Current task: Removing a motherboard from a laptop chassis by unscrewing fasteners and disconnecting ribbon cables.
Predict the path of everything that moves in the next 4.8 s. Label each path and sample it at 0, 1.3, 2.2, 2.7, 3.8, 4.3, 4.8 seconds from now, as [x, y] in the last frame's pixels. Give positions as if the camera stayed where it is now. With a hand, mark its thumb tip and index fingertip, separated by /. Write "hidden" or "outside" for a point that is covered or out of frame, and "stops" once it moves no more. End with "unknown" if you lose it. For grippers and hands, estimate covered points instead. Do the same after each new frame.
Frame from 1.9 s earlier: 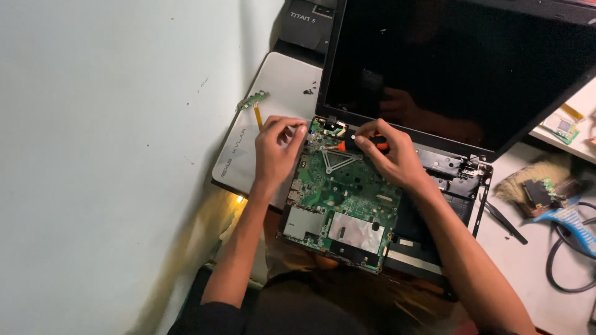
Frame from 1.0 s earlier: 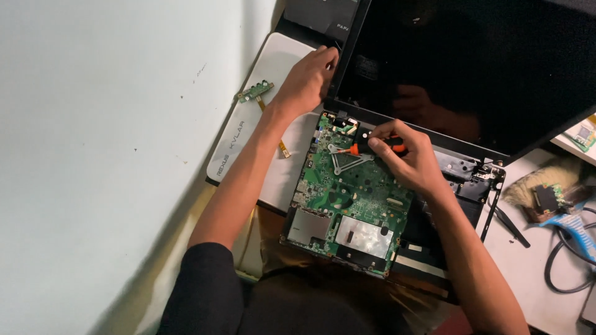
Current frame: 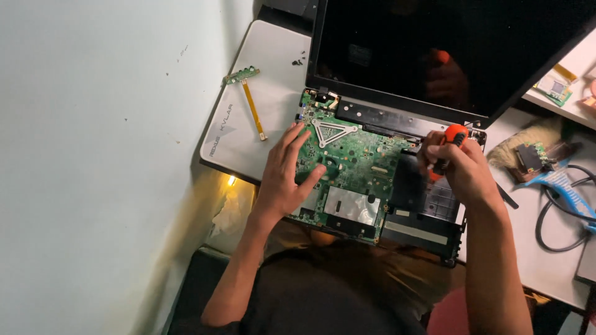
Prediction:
orange and black screwdriver: [445, 154] [403, 171] [390, 209] [382, 220] [370, 234] [365, 244] [367, 246]
left hand: [323, 168]/[309, 131] [306, 153]/[293, 125] [343, 184]/[340, 172] [354, 195]/[346, 165] [355, 200]/[360, 165] [352, 203]/[361, 168] [348, 223]/[354, 210]
right hand: [436, 151]/[436, 159] [390, 175]/[401, 159] [386, 205]/[385, 199] [371, 221]/[375, 209] [358, 240]/[384, 240] [352, 243]/[356, 225] [348, 245]/[368, 232]

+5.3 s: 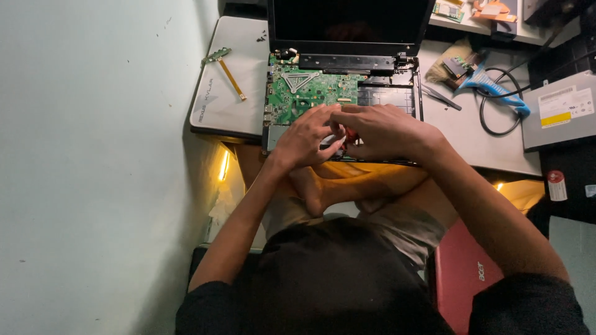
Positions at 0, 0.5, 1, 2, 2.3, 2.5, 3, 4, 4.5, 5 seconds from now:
orange and black screwdriver: [351, 136] [353, 138] [355, 135] [354, 138] [353, 135] [353, 143] [360, 122] [351, 93] [348, 96] [401, 79]
left hand: [341, 143]/[334, 137] [341, 143]/[338, 135] [338, 141]/[338, 131] [336, 144]/[337, 130] [337, 143]/[338, 131] [339, 141]/[338, 132] [335, 143]/[338, 136] [256, 41]/[257, 39] [270, 30]/[270, 26] [253, 12]/[254, 7]
right hand: [349, 144]/[339, 128] [345, 143]/[344, 134] [346, 136]/[347, 127] [339, 144]/[347, 127] [347, 141]/[351, 126] [349, 152]/[344, 125] [348, 136]/[358, 117] [344, 100]/[348, 87] [343, 104]/[346, 90] [391, 81]/[393, 81]

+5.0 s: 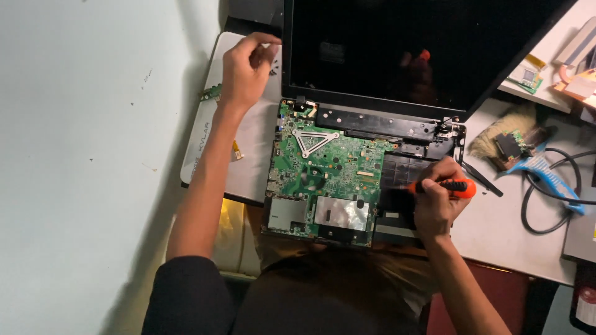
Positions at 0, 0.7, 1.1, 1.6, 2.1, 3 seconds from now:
orange and black screwdriver: [443, 188] [394, 176] [388, 171] [386, 173] [398, 177] [422, 186]
green laptop motherboard: [325, 179] [325, 179] [330, 185] [328, 182] [329, 180] [338, 178]
left hand: [276, 50]/[278, 45] [289, 150]/[281, 126] [290, 144]/[282, 125] [293, 149]/[282, 120] [287, 148]/[276, 115] [280, 166]/[270, 122]
right hand: [429, 185]/[433, 185] [377, 174]/[381, 165] [374, 175]/[380, 163] [372, 178]/[379, 164] [382, 181]/[389, 162] [396, 182]/[395, 169]

